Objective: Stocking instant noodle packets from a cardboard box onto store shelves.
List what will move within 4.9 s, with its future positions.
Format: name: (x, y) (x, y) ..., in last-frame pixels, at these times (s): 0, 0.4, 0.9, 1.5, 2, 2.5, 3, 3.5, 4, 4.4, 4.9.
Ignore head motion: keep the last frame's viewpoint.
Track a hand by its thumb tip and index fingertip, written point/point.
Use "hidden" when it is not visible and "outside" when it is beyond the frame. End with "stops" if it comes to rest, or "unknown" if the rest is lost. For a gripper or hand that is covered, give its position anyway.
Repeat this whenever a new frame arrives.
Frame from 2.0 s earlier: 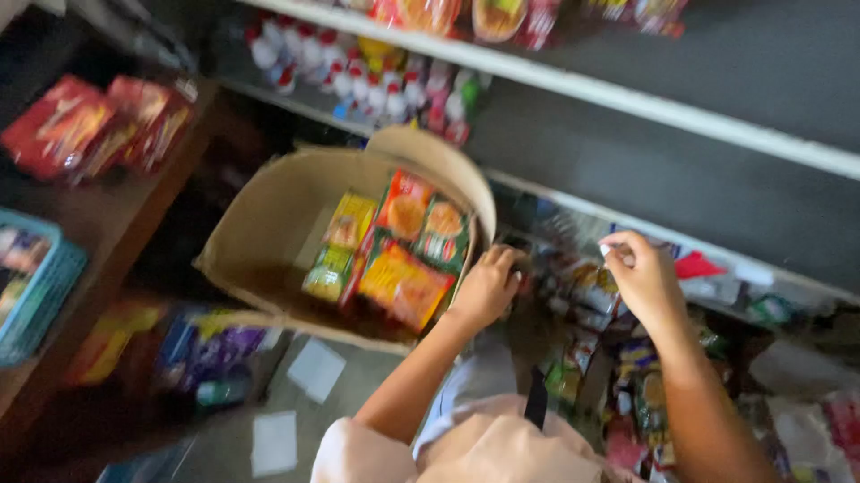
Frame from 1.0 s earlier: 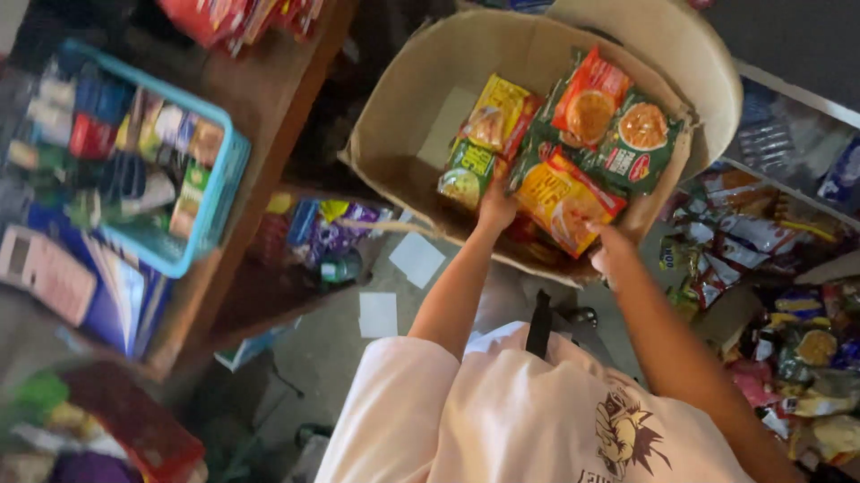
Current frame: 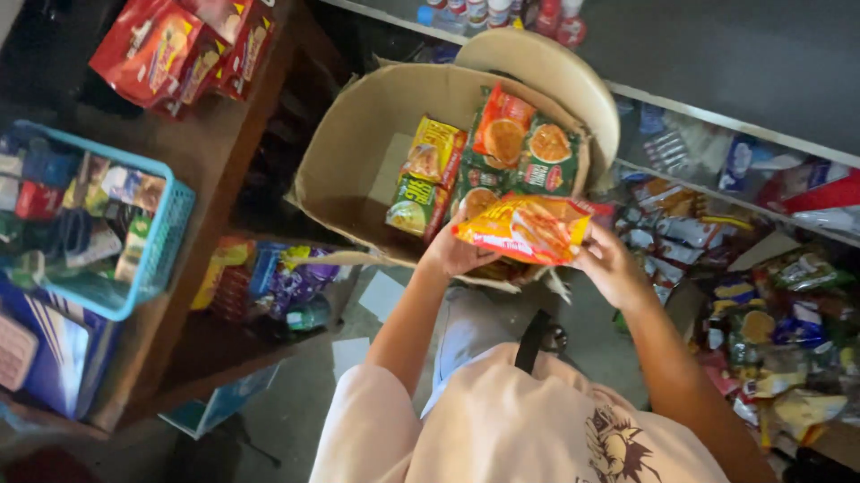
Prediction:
yellow-orange noodle packet: (524, 229) (704, 303) outside outside outside outside stops
green Xtra Big noodle packet: (415, 205) (415, 205) (415, 205) (415, 205) (415, 205) (415, 205) (415, 205) (415, 205) (419, 192) (400, 163) (627, 214)
left hand: (464, 204)/(497, 211) (608, 280)/(610, 206) outside outside outside (760, 116)/(788, 56) (598, 272)/(603, 242) (419, 184)/(415, 171) (434, 218)/(403, 200) (417, 206)/(406, 188) (539, 260)/(513, 218)
right hand: (576, 244)/(570, 236) (706, 287)/(711, 248) outside outside outside (836, 123)/(850, 98) (630, 254)/(621, 248) (484, 222)/(480, 211) (468, 257)/(467, 249) (439, 212)/(421, 224) (637, 243)/(634, 218)

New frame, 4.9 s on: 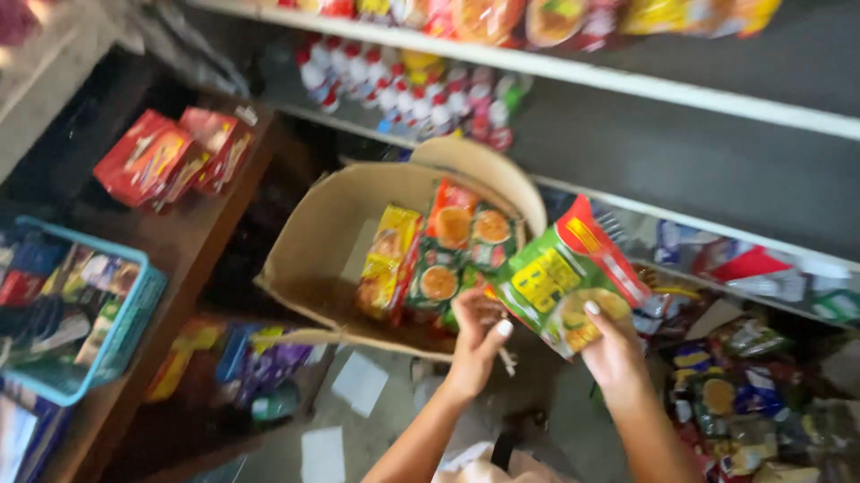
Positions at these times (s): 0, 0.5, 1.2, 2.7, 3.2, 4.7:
green Xtra Big noodle packet: (567, 279) (794, 364) (767, 46) hidden hidden hidden
yellow Xtra Big noodle packet: (395, 235) (395, 235) (395, 235) (395, 235) (395, 235) (422, 281)
left hand: (513, 329)/(488, 294) (688, 374)/(703, 343) (680, 92)/(681, 43) (560, 335)/(559, 301) (434, 316)/(418, 293) (429, 324)/(420, 313)
right hand: (593, 311)/(588, 291) (755, 353)/(773, 311) (765, 64)/(797, 40) (598, 337)/(597, 322) (486, 321)/(479, 313) (454, 303)/(445, 299)

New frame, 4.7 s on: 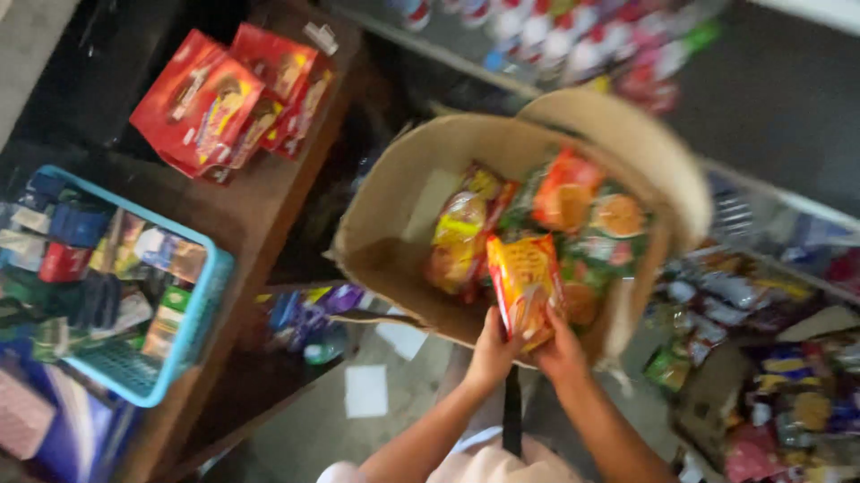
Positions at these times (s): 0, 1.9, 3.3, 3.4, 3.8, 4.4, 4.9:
yellow Xtra Big noodle packet: (457, 246) (457, 246) (457, 246) (457, 246) (457, 246) (462, 231) (561, 249)
left hand: (522, 329)/(510, 313) outside (556, 305)/(553, 285) (510, 274)/(504, 257) (451, 232)/(448, 225) (468, 241)/(456, 225) (557, 286)/(545, 265)
right hand: (550, 304)/(535, 294) outside (657, 311)/(642, 302) (607, 296)/(593, 289) (500, 288)/(498, 273) (483, 276)/(482, 277) (589, 283)/(570, 264)

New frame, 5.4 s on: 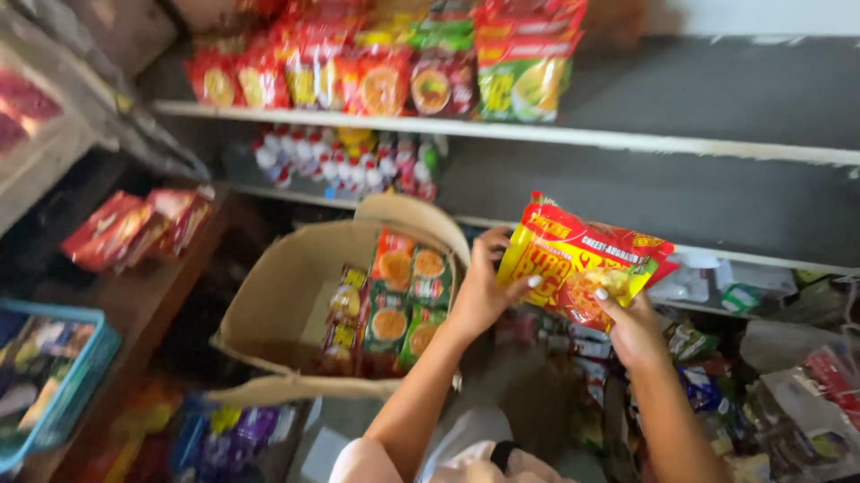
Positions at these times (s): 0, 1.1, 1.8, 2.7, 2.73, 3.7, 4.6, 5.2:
yellow Xtra Big noodle packet: (585, 266) (662, 46) (608, 25) stops
dark red Xtra Big noodle packet: (349, 293) (349, 293) (349, 293) (349, 293) (349, 293) (339, 259) (329, 265) (582, 293)
left hand: (529, 273)/(495, 239) (651, 80)/(619, 47) (668, 95)/(663, 58) (482, 327)/(479, 316) (478, 325)/(474, 315) (334, 274)/(332, 272) (338, 282)/(326, 279) (533, 318)/(498, 270)
right hand: (600, 289)/(605, 263) (676, 65)/(690, 50) (682, 74)/(689, 50) (544, 302)/(534, 299) (537, 302)/(528, 299) (365, 302)/(371, 295) (366, 315)/(358, 319) (586, 315)/(589, 287)

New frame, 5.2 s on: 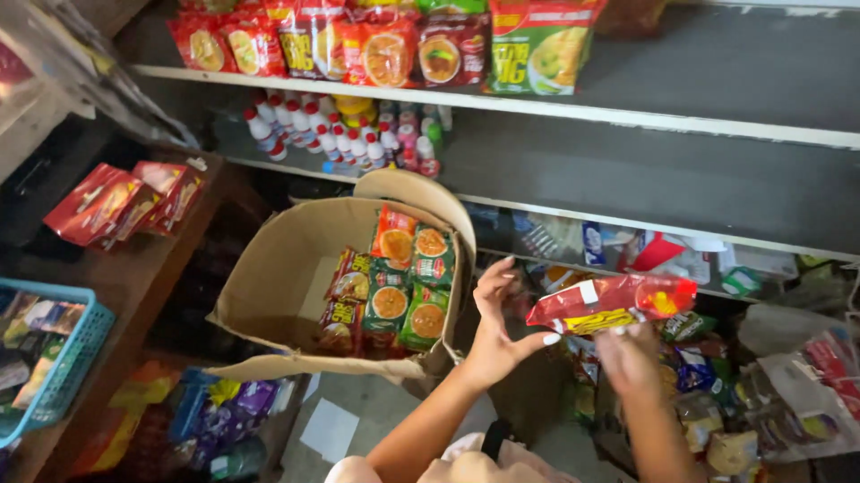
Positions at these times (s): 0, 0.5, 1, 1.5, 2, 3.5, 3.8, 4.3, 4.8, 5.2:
dark red Xtra Big noodle packet: (609, 305) (666, 189) (670, 43) (644, 15) outside stops
dark red Xtra Big noodle packet: (340, 326) (340, 326) (340, 326) (340, 326) (340, 326) (340, 326) (354, 296) (360, 285) (309, 264) (421, 251)
left hand: (555, 337)/(515, 282) (593, 207)/(592, 184) (642, 77)/(620, 40) (646, 58)/(621, 16) (662, 95)/(660, 64) (303, 270)/(304, 263) (329, 282)/(331, 278) (337, 287)/(336, 284) (304, 266)/(300, 258) (373, 274)/(373, 255)
right hand: (610, 325)/(613, 293) (680, 217)/(701, 190) (670, 81)/(708, 46) (648, 41)/(665, 27) (682, 78)/(686, 62) (371, 294)/(367, 289) (394, 327)/(383, 315) (358, 327)/(360, 318) (354, 297)/(361, 289) (434, 278)/(436, 262)

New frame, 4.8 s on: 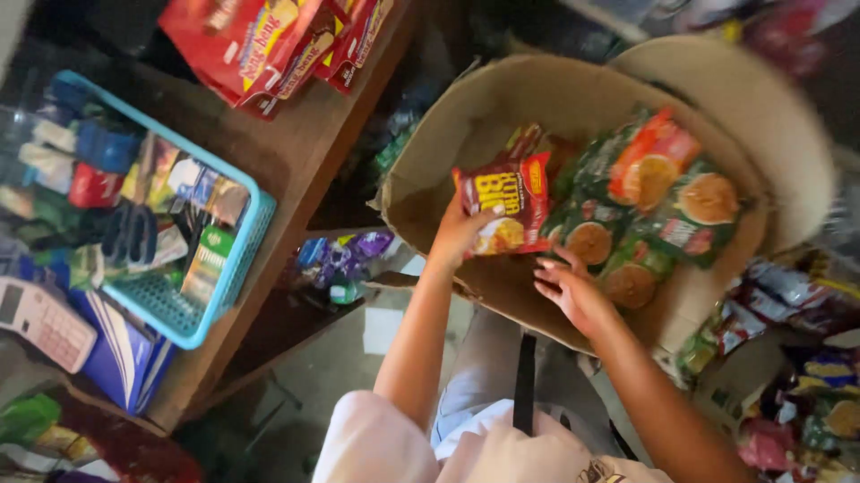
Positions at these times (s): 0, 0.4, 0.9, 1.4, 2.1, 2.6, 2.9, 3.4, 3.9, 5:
dark red Xtra Big noodle packet: (504, 207) (781, 364) outside outside outside outside outside hidden hidden hidden
dark red Xtra Big noodle packet: (524, 144) (524, 144) (524, 144) (524, 144) (524, 144) (524, 144) (524, 144) (524, 144) (524, 144) (477, 157)
left hand: (503, 216)/(495, 194) (724, 428)/(720, 371) outside outside outside outside outside (689, 376)/(687, 348) (495, 252)/(491, 235) (490, 194)/(487, 194)
right hand: (550, 273)/(553, 251) (777, 415)/(777, 370) outside outside outside outside outside (837, 425)/(825, 410) (609, 285)/(599, 273) (502, 194)/(480, 203)

